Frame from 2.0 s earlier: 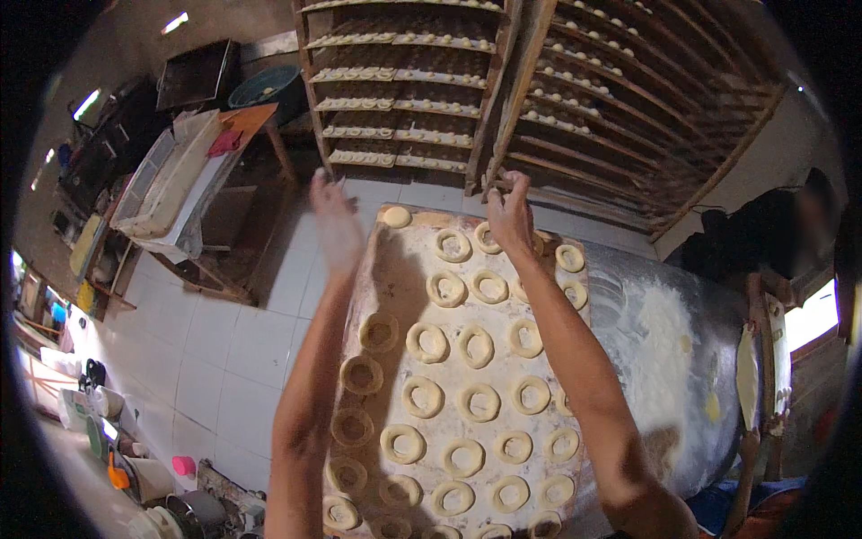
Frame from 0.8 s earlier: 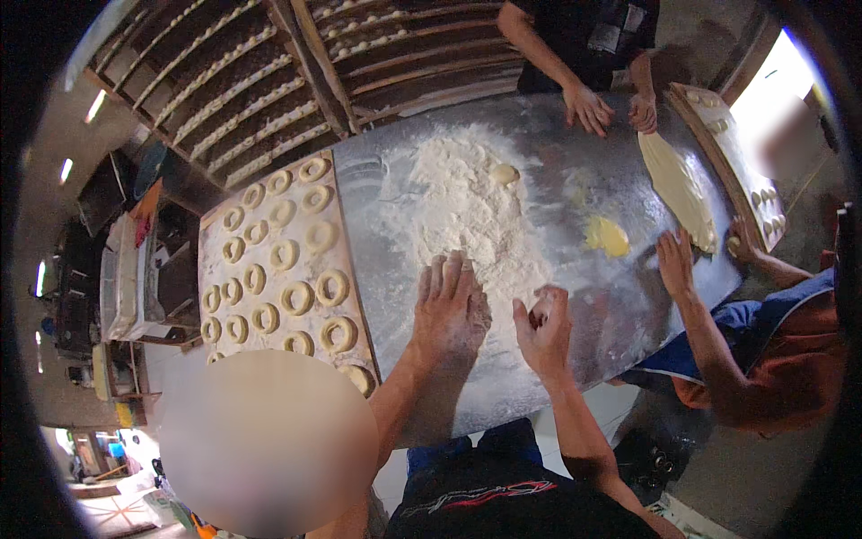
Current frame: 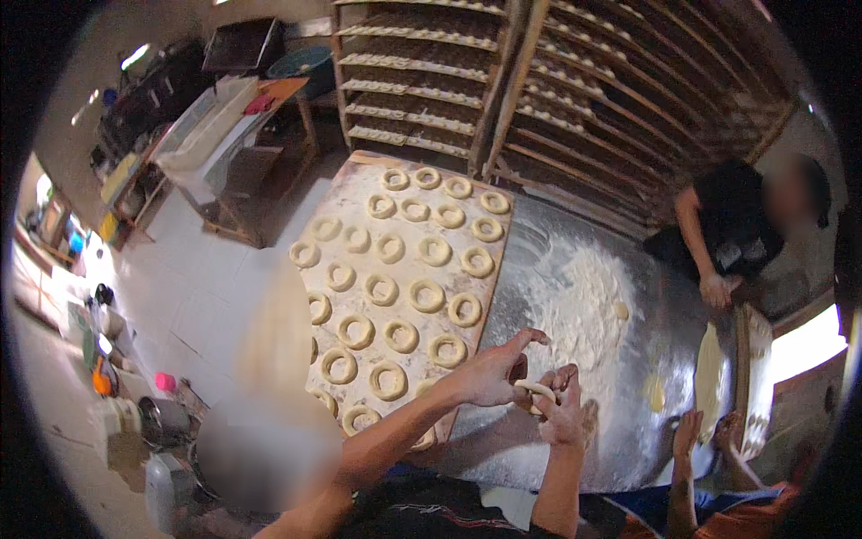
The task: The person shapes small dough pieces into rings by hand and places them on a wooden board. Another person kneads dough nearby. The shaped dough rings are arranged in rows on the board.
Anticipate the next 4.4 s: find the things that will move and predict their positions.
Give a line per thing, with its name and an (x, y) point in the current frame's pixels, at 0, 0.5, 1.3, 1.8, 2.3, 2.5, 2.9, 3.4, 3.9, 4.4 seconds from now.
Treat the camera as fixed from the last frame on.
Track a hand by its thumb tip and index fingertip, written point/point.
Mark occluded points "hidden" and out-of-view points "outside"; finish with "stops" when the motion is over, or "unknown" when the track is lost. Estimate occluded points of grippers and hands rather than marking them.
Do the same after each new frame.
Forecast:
small dough piece shaped into a ring: (535, 391) (527, 387) (440, 331) (348, 211) (340, 201) stops
small dough piece shaped into a ring: (621, 311) (621, 311) (621, 311) (621, 311) (621, 311) (621, 311) (621, 311) (621, 311) (621, 311) (546, 373)
left hand: (528, 389)/(538, 344) (509, 355)/(499, 325) (419, 315)/(421, 288) (328, 186)/(334, 176) (257, 201)/(266, 201) (209, 253)/(217, 251) (162, 329)/(171, 325) (171, 326)/(179, 320) (196, 305)/(193, 292) (496, 366)/(493, 349)
right hand: (528, 389)/(550, 380) (526, 396)/(548, 377) (442, 320)/(435, 309) (348, 192)/(352, 187) (573, 337)/(582, 325) (570, 361)/(570, 356) (647, 300)/(642, 287) (532, 241)/(525, 245) (622, 324)/(638, 324) (550, 374)/(573, 356)

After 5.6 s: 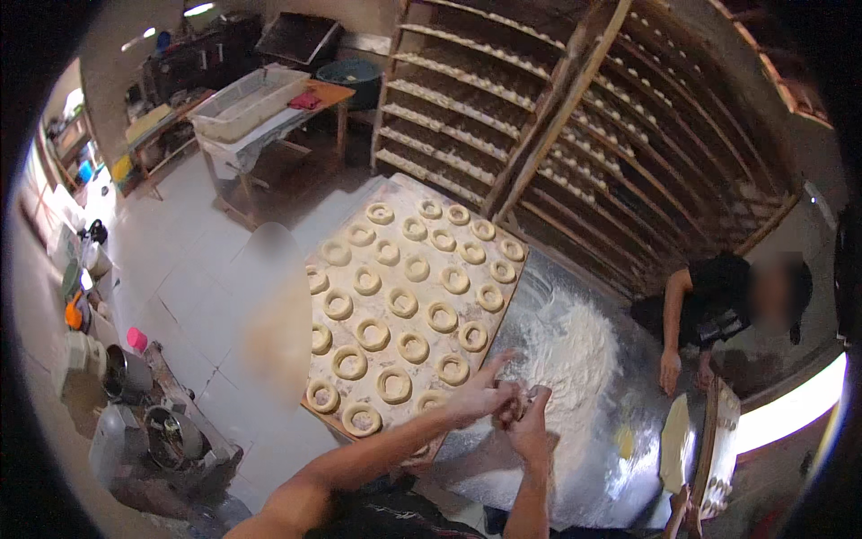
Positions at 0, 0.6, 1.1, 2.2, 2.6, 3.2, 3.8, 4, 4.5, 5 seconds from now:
small dough piece shaped into a ring: (513, 404) (527, 431) hidden (406, 160) (406, 177) (407, 170) (408, 162) stops
floured wooden board of dough rings: (404, 299) (404, 299) (404, 299) (404, 299) (404, 299) (404, 299) (404, 299) (404, 299) (404, 299) (420, 286)
left hand: (513, 387)/(512, 353) (507, 394)/(504, 366) (477, 357)/(481, 333) (408, 155)/(412, 148) (405, 176)/(402, 172) (435, 193)/(432, 176) (229, 326)/(237, 330) (241, 324)/(246, 319) (247, 323)/(254, 319) (250, 326)/(259, 325)
right hand: (518, 413)/(535, 393) (537, 434)/(543, 408) (517, 371)/(496, 358) (416, 158)/(428, 156) (420, 175)/(434, 166) (461, 194)/(478, 188) (442, 469)/(462, 455) (433, 460)/(453, 446) (358, 437)/(372, 431) (314, 386)/(343, 375)

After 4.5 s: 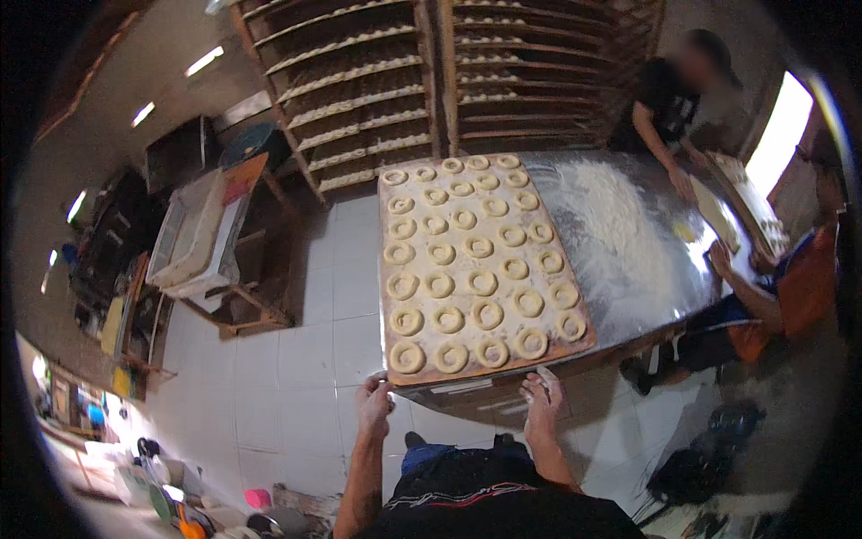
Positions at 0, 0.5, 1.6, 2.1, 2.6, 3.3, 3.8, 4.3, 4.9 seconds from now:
floured wooden board of dough rings: (471, 252) (478, 254) (496, 171) (433, 46) outside outside outside outside outside
left hand: (389, 384)/(388, 378) (398, 382)/(403, 375) (330, 348)/(331, 351) (315, 306)/(317, 308) (312, 287)/(314, 289) (301, 240)/(303, 244) (336, 53)/(338, 41) (347, 12)/(345, 7) outside
right hand: (534, 382)/(537, 370) (485, 372)/(492, 350) (503, 309)/(510, 284) (407, 140)/(413, 129) (396, 56)/(399, 50) (392, 25)/(397, 18) (373, 16)/(383, 6) (471, 6)/(482, 4) outside

